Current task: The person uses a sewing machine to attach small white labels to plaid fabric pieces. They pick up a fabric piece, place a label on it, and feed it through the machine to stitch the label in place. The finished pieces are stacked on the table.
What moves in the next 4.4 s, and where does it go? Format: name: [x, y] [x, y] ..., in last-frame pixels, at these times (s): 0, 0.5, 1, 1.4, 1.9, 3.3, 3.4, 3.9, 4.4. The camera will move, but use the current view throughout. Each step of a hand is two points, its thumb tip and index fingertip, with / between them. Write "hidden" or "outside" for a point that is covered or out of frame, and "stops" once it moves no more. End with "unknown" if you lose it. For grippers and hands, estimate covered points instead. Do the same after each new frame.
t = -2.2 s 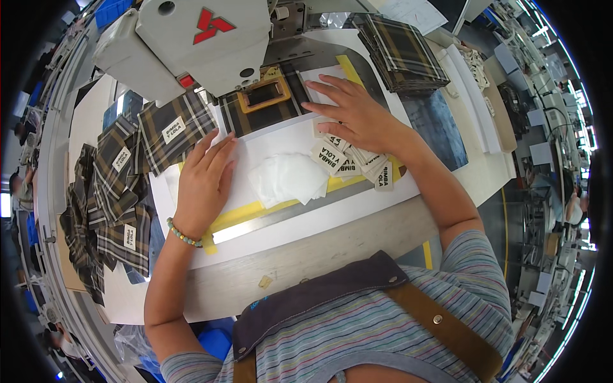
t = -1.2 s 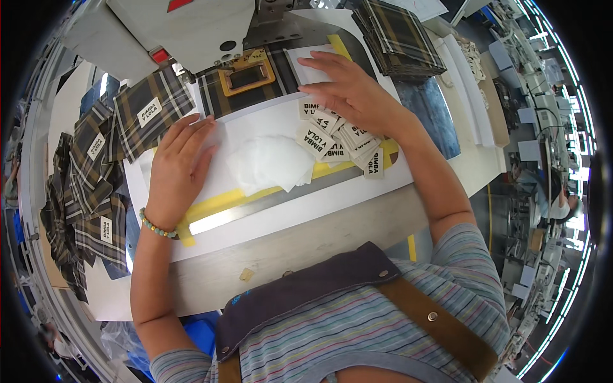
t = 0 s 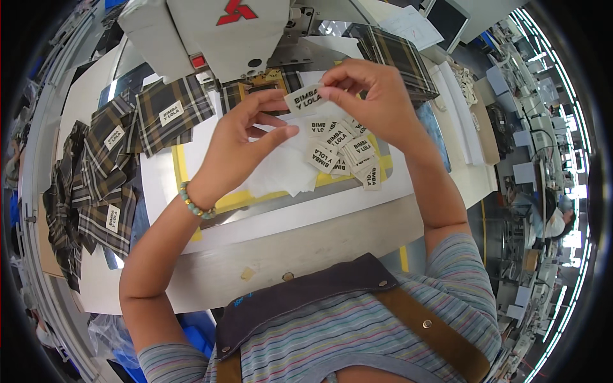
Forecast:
plaid fabric piece: [251, 91] [251, 91] [251, 91] [251, 91] [251, 91] [258, 107] [258, 107] [254, 96] [263, 91]
white BIMBA Y LOLA label: [306, 100] [273, 124] [266, 92] [264, 92] [263, 92] [258, 95] [257, 96] [256, 83] [261, 85]
left hand: [286, 128]/[285, 103] [270, 134]/[265, 129] [245, 122]/[249, 107] [255, 129]/[260, 100] [256, 130]/[260, 99] [235, 128]/[236, 102] [235, 127]/[236, 102] [232, 122]/[232, 96] [227, 135]/[234, 116]
right hand: [323, 93]/[322, 87] [284, 119]/[281, 116] [276, 84]/[275, 81] [273, 86]/[272, 82] [294, 96]/[282, 94] [277, 103]/[259, 100] [277, 102]/[259, 100] [276, 90]/[257, 90] [302, 72]/[286, 71]

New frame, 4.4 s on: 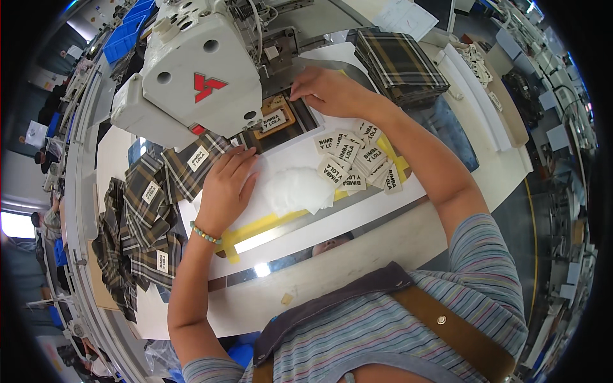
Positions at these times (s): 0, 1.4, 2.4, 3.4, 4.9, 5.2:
plaid fabric piece: [276, 126] [275, 138] [268, 131] [270, 135] [167, 187] [167, 187]
white BIMBA Y LOLA label: [273, 121] [267, 132] hidden [276, 126] [168, 201] [168, 201]
thin white backing sheet: hidden hidden hidden hidden [289, 185] [295, 164]
left hand: [252, 175]/[254, 157] [268, 163]/[268, 136] [264, 152]/[265, 131] [252, 158]/[241, 140] [283, 197]/[275, 173] [291, 174]/[286, 159]
right hand: [308, 99]/[293, 101] [311, 115]/[296, 117] [315, 104]/[302, 106] [318, 131]/[311, 117] [304, 184]/[302, 178] [311, 156]/[313, 152]

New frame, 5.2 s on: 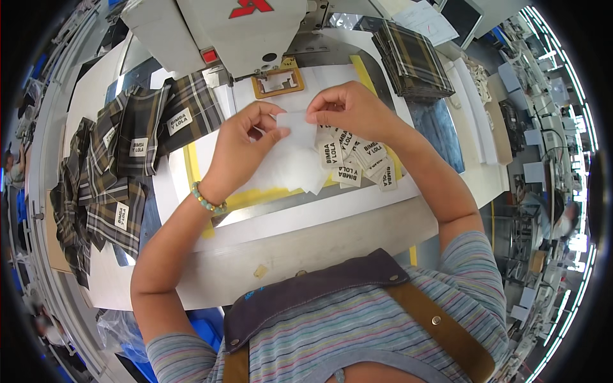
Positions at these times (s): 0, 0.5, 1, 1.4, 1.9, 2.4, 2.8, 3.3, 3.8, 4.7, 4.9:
thin white backing sheet: [295, 124] [281, 84] stops
plaid fabric piece: [417, 57] [417, 57] [417, 57] [417, 57] [417, 57] [413, 55] [412, 54] [403, 36] [353, 65] [358, 78] [353, 73]
left hand: [283, 136]/[280, 120] [289, 152]/[285, 112] [286, 149]/[275, 107] [291, 147]/[279, 103] [292, 140]/[280, 94] [297, 172]/[293, 124] [315, 189]/[324, 140] [313, 158]/[331, 122] [326, 102]/[330, 94] [321, 108]/[325, 104] [319, 104]/[324, 98]
right hand: [308, 122]/[309, 119] [308, 82]/[305, 76] [305, 128]/[297, 97] [300, 126]/[292, 95] [310, 121]/[306, 95] [415, 76]/[413, 71] [419, 73]/[418, 72] [418, 42]/[415, 39] [348, 106]/[346, 96] [443, 50]/[451, 41] [410, 75]/[418, 54]

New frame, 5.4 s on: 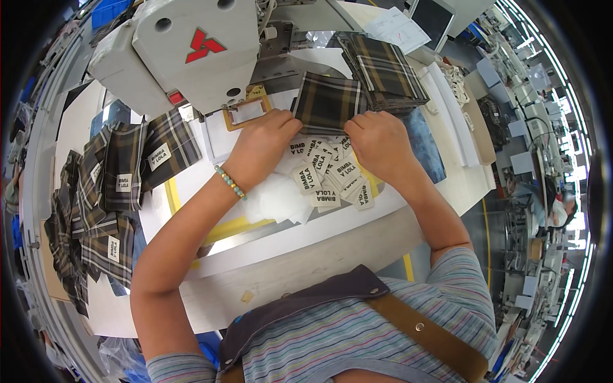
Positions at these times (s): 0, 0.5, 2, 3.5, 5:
plaid fabric piece: [329, 103] [254, 112] [244, 126] stops
white BIMBA Y LOLA label: hidden [299, 148] [299, 148] [290, 145] [250, 114]
left hand: [286, 136]/[295, 128] [230, 158]/[233, 145] [218, 180]/[221, 158] [271, 169]/[270, 147] [235, 150]/[237, 141]
right hand: [355, 136]/[351, 134] [306, 121]/[296, 114] [309, 143]/[296, 129] [290, 136]/[286, 128] [254, 107]/[256, 105]

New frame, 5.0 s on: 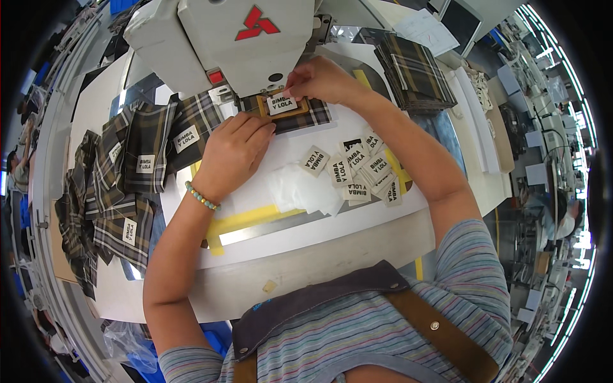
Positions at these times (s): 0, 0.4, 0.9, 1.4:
left hand: [266, 138]/[270, 128] [271, 141]/[276, 119] [272, 140]/[277, 116] [262, 139]/[267, 116]
right hand: [286, 96]/[288, 94] [289, 96]/[289, 93] [304, 99]/[295, 96] [298, 115]/[278, 109]

